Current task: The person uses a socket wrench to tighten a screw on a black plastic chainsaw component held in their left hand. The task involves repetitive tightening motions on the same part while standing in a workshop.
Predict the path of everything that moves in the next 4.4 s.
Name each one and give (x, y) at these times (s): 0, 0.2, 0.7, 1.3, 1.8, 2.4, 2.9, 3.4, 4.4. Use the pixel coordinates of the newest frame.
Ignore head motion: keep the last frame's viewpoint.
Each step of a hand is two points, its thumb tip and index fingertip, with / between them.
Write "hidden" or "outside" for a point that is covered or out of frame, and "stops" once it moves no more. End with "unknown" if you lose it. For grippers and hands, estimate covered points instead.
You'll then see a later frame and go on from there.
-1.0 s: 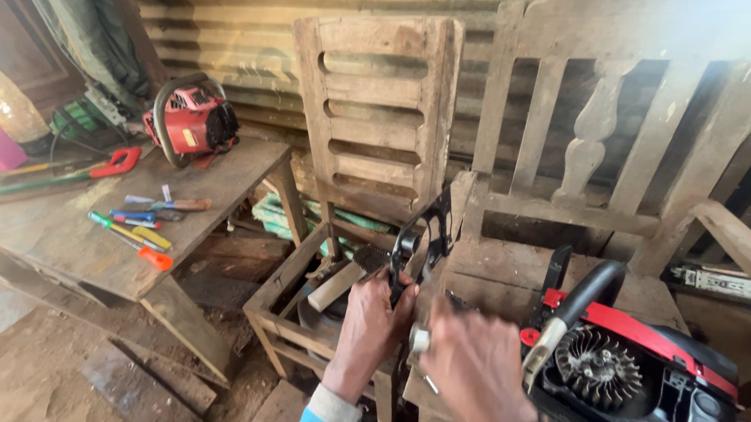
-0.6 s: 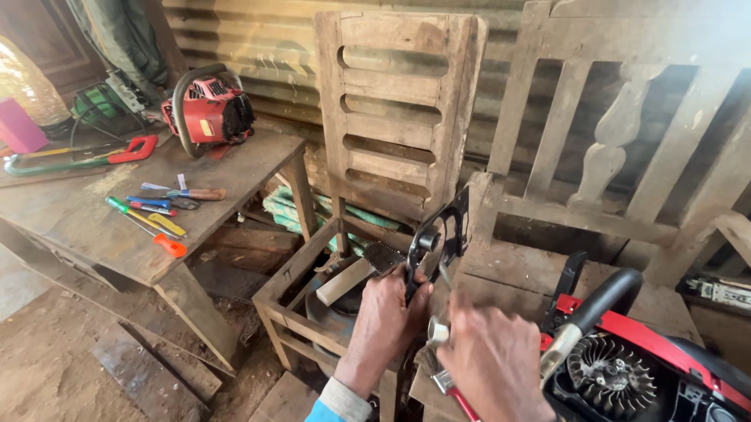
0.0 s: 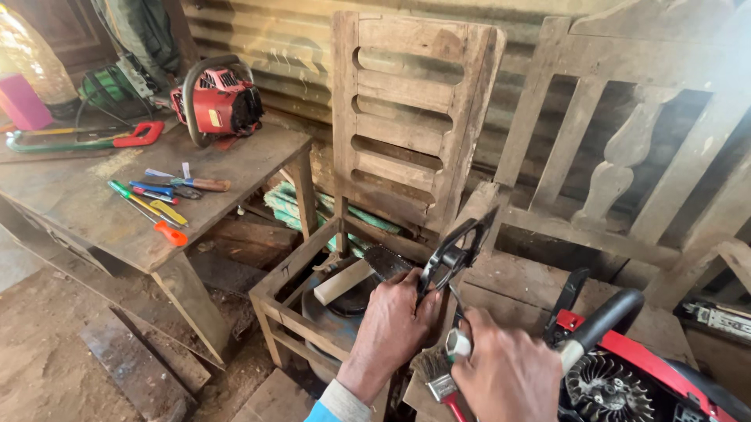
black plastic chainsaw cover plate: (455, 254) (454, 255) (459, 254) (463, 256) (460, 253) (458, 251) (453, 252) (454, 239) (449, 238)
metal socket wrench with screwdriver tip: (462, 322) (464, 322) (461, 318) (474, 320) (470, 332) (466, 326) (464, 321) (466, 326) (482, 320)
left hand: (436, 294)/(428, 278) (436, 292)/(427, 283) (442, 293)/(438, 281) (440, 294)/(440, 283) (442, 296)/(441, 277) (428, 290)/(435, 278) (430, 283)/(428, 275) (431, 278)/(450, 265) (426, 279)/(445, 265)
right hand: (467, 350)/(473, 316) (464, 353)/(470, 313) (459, 347)/(469, 314) (478, 347)/(481, 316) (472, 339)/(477, 331) (466, 363)/(484, 316) (470, 354)/(478, 317) (465, 368)/(478, 311) (481, 336)/(481, 323)

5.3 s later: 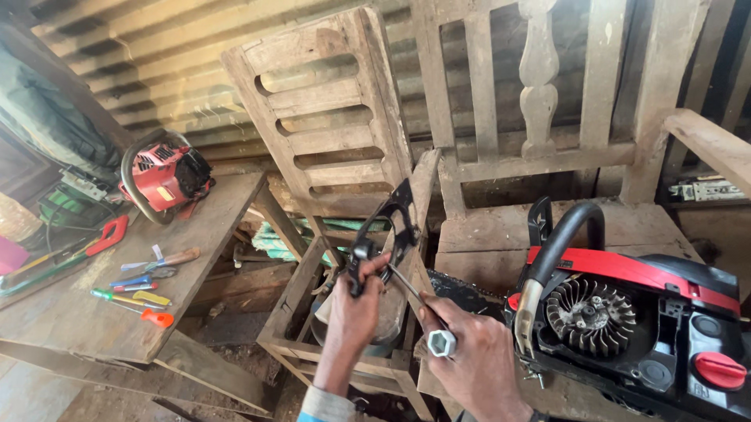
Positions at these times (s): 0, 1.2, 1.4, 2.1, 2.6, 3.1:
metal socket wrench with screwdriver tip: (422, 307) (432, 298) (438, 290) (446, 310) (448, 311) (434, 297)
right hand: (423, 315)/(423, 298) (435, 306)/(432, 295) (438, 305)/(439, 300) (441, 315)/(431, 299) (439, 315)/(438, 302) (437, 307)/(434, 301)

